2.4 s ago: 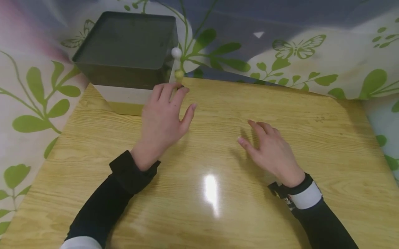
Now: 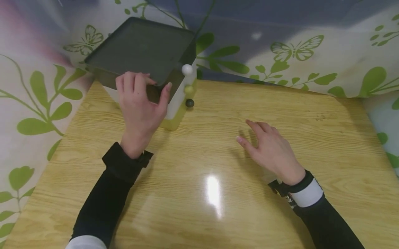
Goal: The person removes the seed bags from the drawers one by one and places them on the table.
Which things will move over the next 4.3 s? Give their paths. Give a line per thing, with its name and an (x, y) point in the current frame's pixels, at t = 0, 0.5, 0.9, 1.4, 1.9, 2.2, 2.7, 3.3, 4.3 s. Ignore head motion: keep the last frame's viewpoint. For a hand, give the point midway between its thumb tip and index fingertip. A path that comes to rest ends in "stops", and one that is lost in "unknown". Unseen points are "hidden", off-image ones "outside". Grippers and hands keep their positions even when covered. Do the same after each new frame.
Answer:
small three-drawer cabinet (dark green, white, yellow): (147, 69) (165, 73) (184, 78) (199, 83) (210, 86) (215, 87) (221, 86) (230, 82) (234, 75)
dark green drawer with white knob: (183, 72) (194, 83) (205, 95) (211, 103) (214, 108) (217, 110) (222, 110) (229, 105) (234, 94)
left hand: (162, 87) (167, 95) (172, 100) (173, 102) (173, 101) (176, 101) (186, 97) (196, 79) (202, 69)

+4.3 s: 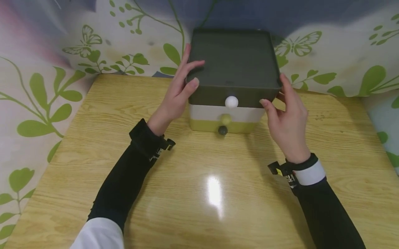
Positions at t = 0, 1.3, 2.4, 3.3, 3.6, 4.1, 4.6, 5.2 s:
small three-drawer cabinet (dark green, white, yellow): (233, 78) (229, 72) (227, 66) stops
dark green drawer with white knob: (233, 97) (229, 88) (229, 88) (229, 89) (229, 91) (229, 94) (230, 98) (230, 101)
left hand: (201, 73) (196, 66) (197, 68) (196, 72) stops
right hand: (266, 90) (263, 83) (228, 96) (227, 100) (227, 102) (227, 109) (228, 116) (228, 124)

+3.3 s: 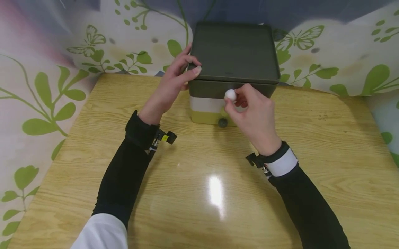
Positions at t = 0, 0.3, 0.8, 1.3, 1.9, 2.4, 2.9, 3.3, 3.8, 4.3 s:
dark green drawer with white knob: (232, 89) (232, 91) (233, 94) (233, 98) (234, 101) (234, 104) (234, 108) (235, 112) (233, 115) (232, 119)
right hand: (230, 99) (230, 102) (231, 109) (231, 116) (231, 123) (231, 132) (232, 140) (232, 146) (230, 155) (231, 165)

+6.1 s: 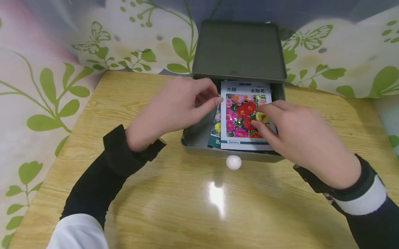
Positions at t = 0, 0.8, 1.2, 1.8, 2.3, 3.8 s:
white seed packet with large red, pink and yellow flowers: (247, 115) (237, 116) (239, 116) (238, 117) (238, 115) (215, 108)
left hand: (217, 102) (211, 107) (211, 110) (218, 117) (218, 109) (193, 94)
right hand: (254, 118) (242, 126) (251, 119) (249, 118) (250, 111) (247, 122)

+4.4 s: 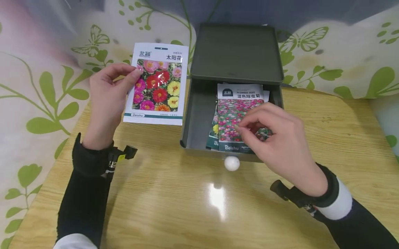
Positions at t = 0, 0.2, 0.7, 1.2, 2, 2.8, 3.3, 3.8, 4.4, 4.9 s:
white seed packet with large red, pink and yellow flowers: (157, 84) (154, 84) (171, 99) (176, 104) (177, 109) (174, 92) stops
left hand: (143, 74) (141, 75) (163, 89) (171, 95) (176, 99) (169, 74) (211, 98) (219, 115) stops
right hand: (239, 129) (238, 129) (239, 129) (239, 129) (240, 128) (249, 117) (250, 112) (251, 117) (254, 115) (255, 117)

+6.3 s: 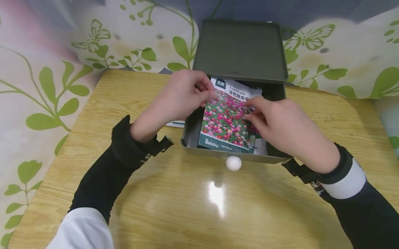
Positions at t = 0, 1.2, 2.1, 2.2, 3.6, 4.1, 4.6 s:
seed packet with small pink flowers and green bottom band: (229, 116) (230, 117) (176, 96) (175, 96) (151, 104) stops
left hand: (214, 97) (212, 104) (159, 82) (159, 82) (145, 92) stops
right hand: (244, 115) (246, 118) (227, 128) (234, 137) stops

